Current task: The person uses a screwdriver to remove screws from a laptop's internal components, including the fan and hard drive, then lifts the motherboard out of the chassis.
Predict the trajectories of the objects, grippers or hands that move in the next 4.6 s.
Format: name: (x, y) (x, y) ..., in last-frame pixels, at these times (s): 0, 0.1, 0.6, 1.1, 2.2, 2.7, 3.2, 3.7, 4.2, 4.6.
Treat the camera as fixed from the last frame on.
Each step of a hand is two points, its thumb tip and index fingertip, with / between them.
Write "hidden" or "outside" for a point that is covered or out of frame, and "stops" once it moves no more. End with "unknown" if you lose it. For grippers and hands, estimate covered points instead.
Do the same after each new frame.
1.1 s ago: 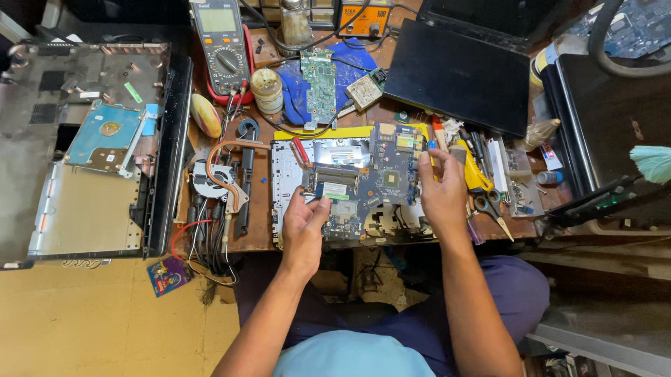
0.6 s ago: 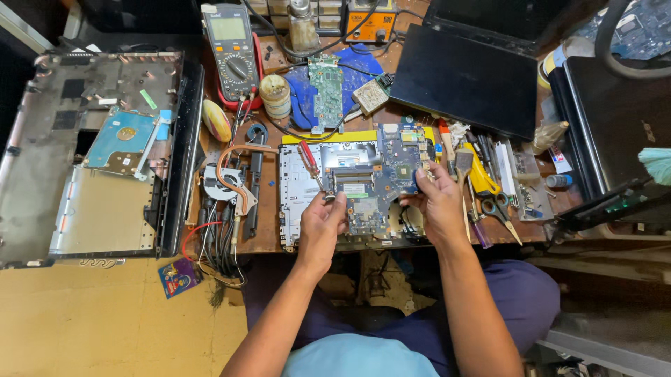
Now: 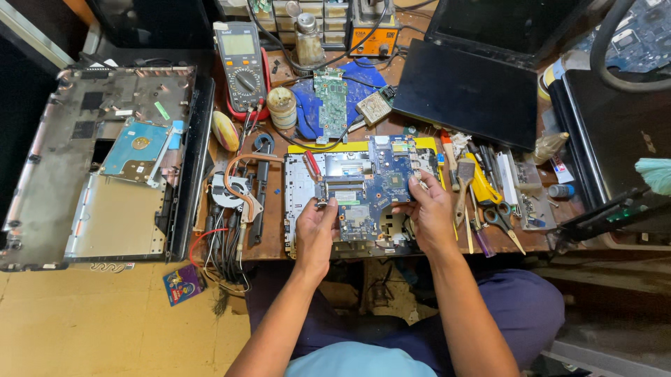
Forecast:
blue laptop motherboard: (377, 185) (378, 185) (384, 186) (381, 189) (400, 188) (389, 189) (377, 190) (372, 188) (421, 182) (420, 184)
red-handled screwdriver: (315, 171) (315, 171) (315, 171) (315, 171) (310, 165) (271, 185) (275, 187) (274, 178) stops
left hand: (332, 200)/(338, 204) (332, 200)/(335, 198) (329, 198)/(330, 193) (335, 201)/(335, 196) (325, 201)/(324, 205) (273, 220)/(276, 222) (275, 220)/(278, 221) (275, 218)/(276, 211) (301, 209)/(284, 209) (298, 198)/(286, 207)
right hand: (415, 179)/(413, 173) (418, 178)/(416, 173) (427, 179)/(423, 174) (422, 180)/(417, 177) (441, 178)/(435, 175) (429, 179)/(423, 177) (415, 177)/(410, 175) (412, 176)/(407, 174) (464, 182)/(461, 178) (463, 182)/(461, 177)

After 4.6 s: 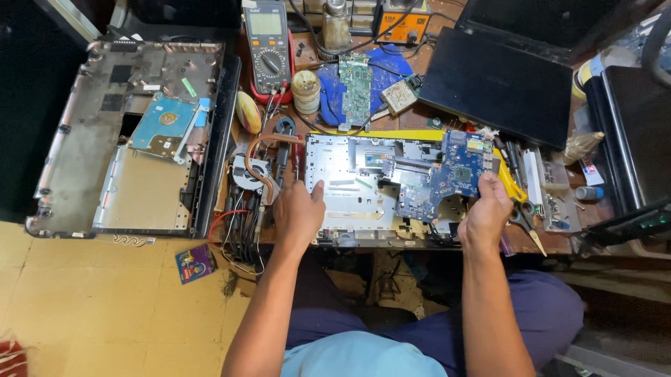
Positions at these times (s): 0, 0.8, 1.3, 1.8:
blue laptop motherboard: (442, 177) (462, 168) (453, 156) (443, 164)
laptop chassis with silver metal plate: (382, 190) (372, 186) (355, 177) (347, 175)
left hand: (321, 183)/(307, 192) (327, 198)/(320, 182) (310, 204)/(301, 180) (307, 206)/(298, 187)
right hand: (488, 177)/(487, 172) (513, 172)/(512, 170) (504, 153)/(505, 144) (490, 162)/(488, 160)

